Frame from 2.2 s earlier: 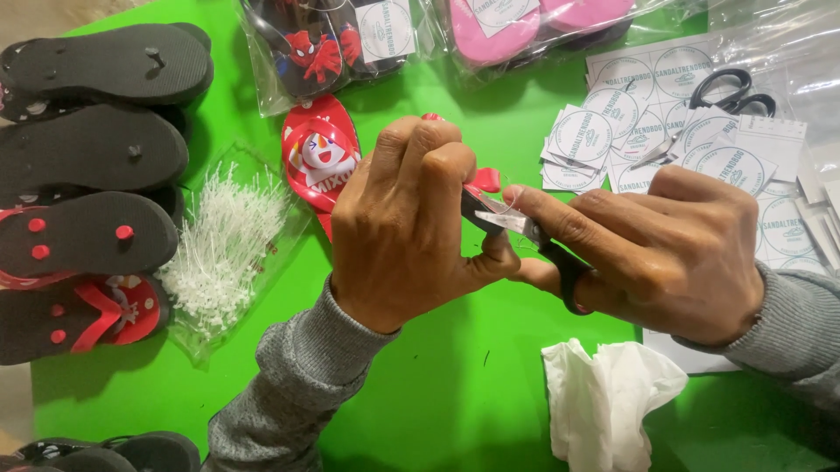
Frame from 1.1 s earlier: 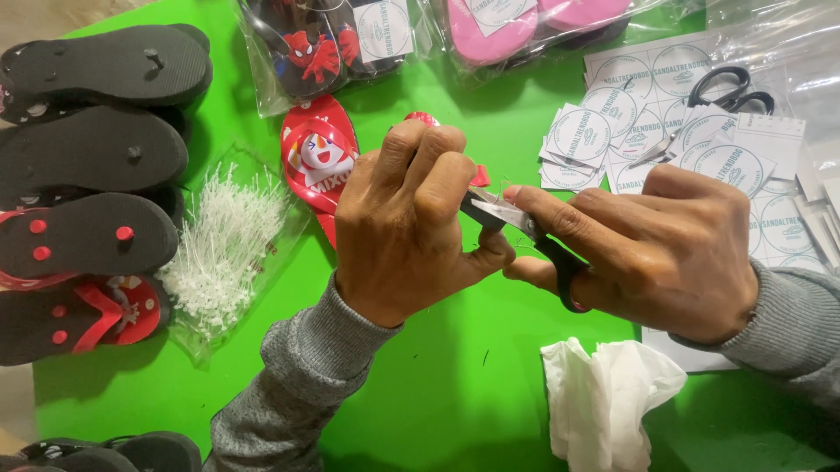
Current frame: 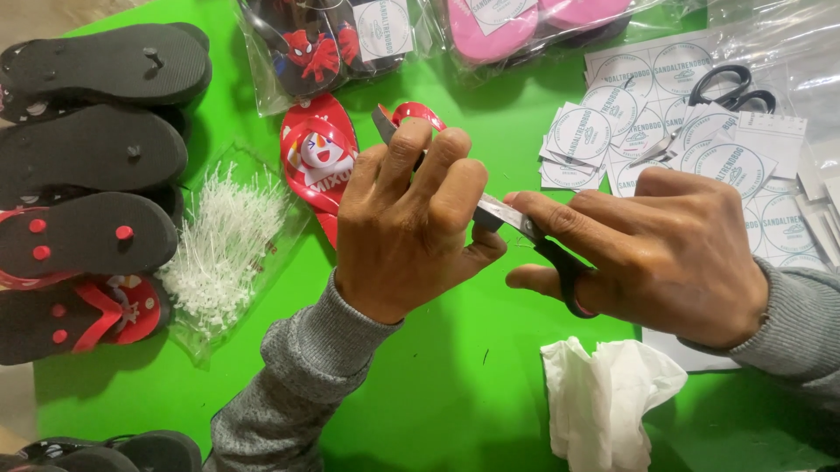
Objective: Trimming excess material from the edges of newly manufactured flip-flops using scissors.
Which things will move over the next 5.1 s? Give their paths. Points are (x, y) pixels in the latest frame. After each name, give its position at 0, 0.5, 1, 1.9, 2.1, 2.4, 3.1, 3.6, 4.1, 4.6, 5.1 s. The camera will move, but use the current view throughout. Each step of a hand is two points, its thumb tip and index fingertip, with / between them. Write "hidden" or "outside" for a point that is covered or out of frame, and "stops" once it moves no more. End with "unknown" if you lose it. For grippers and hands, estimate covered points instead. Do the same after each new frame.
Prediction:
red Mixue flip-flop: (433, 164) (434, 157) (457, 171) (468, 178) (484, 185) (487, 190) (484, 190) (486, 191) stops
black-handled scissors: (539, 239) (540, 246) (543, 242) (549, 224) (551, 223) (550, 231) stops
left hand: (477, 205)/(461, 187) (480, 197)/(466, 194) (498, 205)/(459, 178) (452, 190)/(399, 141) (468, 205)/(422, 158) (459, 216)/(424, 159) (450, 206)/(420, 158) (461, 207)/(427, 161) (515, 232)/(443, 162) (511, 240)/(448, 163) (511, 248)/(445, 163)
right hand: (506, 285)/(513, 202) (507, 305)/(515, 207) (506, 296)/(518, 200) (501, 274)/(559, 191) (502, 271)/(578, 195) (501, 270)/(535, 204) (512, 256)/(524, 203) (514, 254)/(526, 201) (525, 257)/(525, 196) (522, 258)/(522, 199) (536, 255)/(518, 198)

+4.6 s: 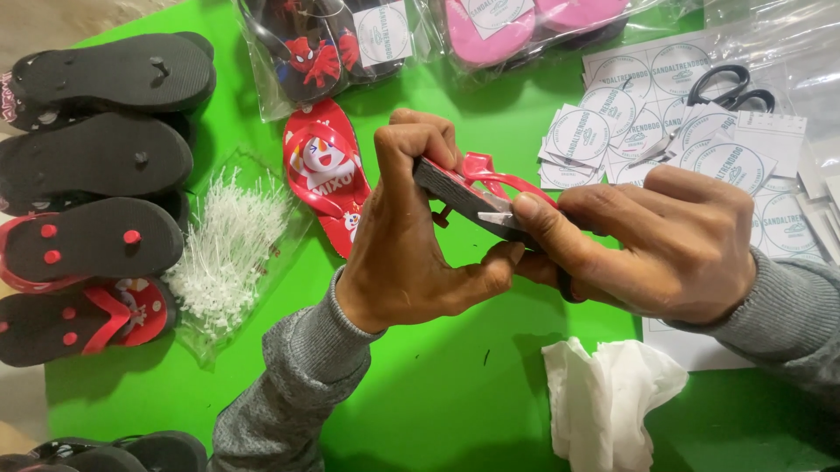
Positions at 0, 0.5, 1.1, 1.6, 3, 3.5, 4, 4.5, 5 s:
red Mixue flip-flop: (484, 198) (484, 198) (483, 198) (487, 199) (477, 194) (470, 192) (465, 189) (461, 185) (446, 172)
left hand: (505, 242)/(442, 167) (506, 249)/(440, 167) (511, 239)/(442, 174) (512, 233)/(451, 181) (499, 216)/(451, 176) (483, 212)/(453, 181) (495, 208)/(455, 173) (502, 207)/(461, 182) (481, 195)/(466, 184)
right hand: (517, 260)/(515, 202) (530, 257)/(512, 201) (524, 268)/(511, 200) (522, 279)/(512, 205) (512, 272)/(510, 206) (513, 273)/(510, 205) (508, 283)/(507, 211) stops

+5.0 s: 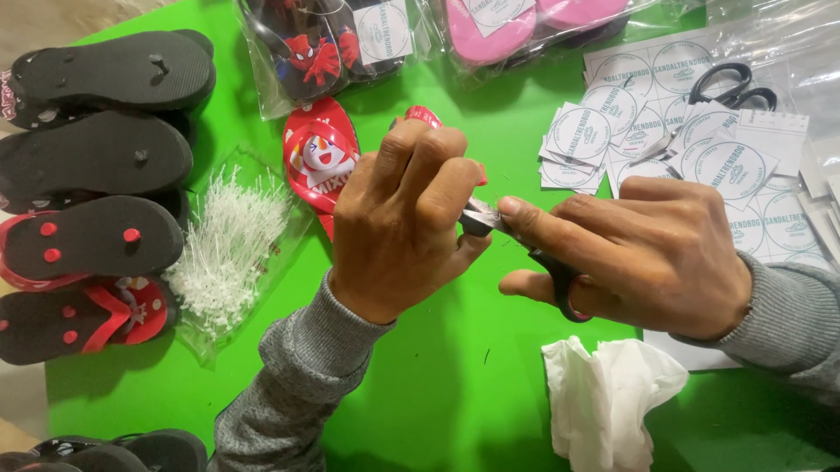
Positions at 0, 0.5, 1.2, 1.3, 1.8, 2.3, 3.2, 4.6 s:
red Mixue flip-flop: (446, 170) (436, 159) (445, 166) (445, 166) (444, 170) (388, 158) (415, 171) (381, 174)
black-handled scissors: (533, 241) (535, 241) (531, 246) (532, 246) (547, 225) (566, 205) (543, 225) (525, 248)
left hand: (481, 194)/(466, 182) (449, 169)/(469, 189) (473, 181)/(451, 190) (487, 186)/(450, 184) (480, 202)/(388, 152) (325, 141)/(242, 101) (444, 210)/(424, 160) (444, 240)/(402, 174)
right hand: (505, 284)/(504, 208) (509, 280)/(509, 208) (506, 284)/(505, 210) (507, 284)/(507, 208) (511, 277)/(532, 180) (530, 247)/(544, 162) (514, 235)/(532, 191) (513, 275)/(504, 216)

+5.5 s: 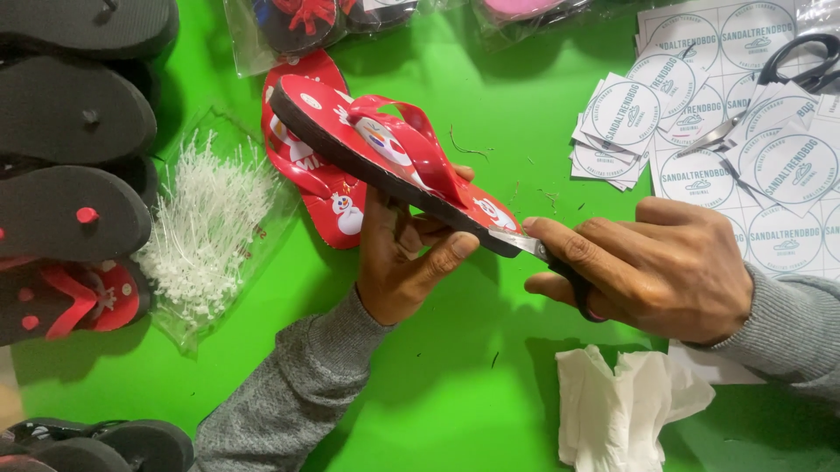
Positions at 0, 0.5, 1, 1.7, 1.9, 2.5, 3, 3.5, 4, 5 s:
red Mixue flip-flop: (394, 160) (411, 166) (413, 167) (391, 160) (395, 162) (401, 158) (398, 156) (397, 156) (392, 159) (413, 157)
left hand: (468, 240)/(422, 158) (483, 250)/(437, 164) (485, 248)/(434, 159) (438, 231)/(443, 180) (438, 236)/(439, 172) (430, 233)/(442, 166) (436, 233)/(442, 168) (440, 238)/(445, 173) (428, 232)/(431, 161) (386, 226)/(460, 193)
right hand: (531, 294)/(528, 225) (525, 295)/(527, 221) (524, 282)/(529, 219) (519, 270)/(518, 218) (522, 268)/(523, 220) (521, 273)/(518, 228) (521, 275)/(517, 228) (519, 275)/(516, 226) (517, 270)/(510, 220) (525, 239)/(502, 226)

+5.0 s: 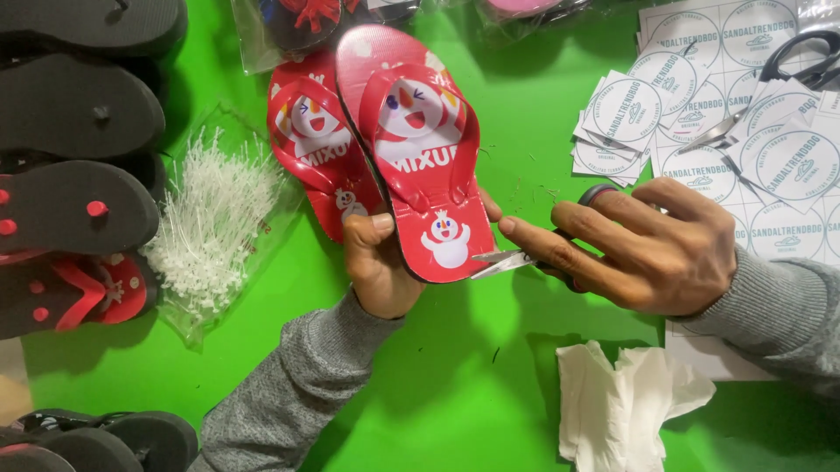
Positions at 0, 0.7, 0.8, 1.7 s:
red Mixue flip-flop: (416, 151) (416, 154) (421, 159) (448, 137)
black-handled scissors: (543, 254) (548, 248) (550, 248) (562, 221)
left hand: (388, 219)/(462, 188) (393, 211)/(435, 164) (405, 208)/(415, 146) (513, 215)/(451, 132)
right hand: (526, 232)/(503, 219) (531, 243)/(511, 206) (528, 253)/(513, 206) (525, 242)/(531, 181)

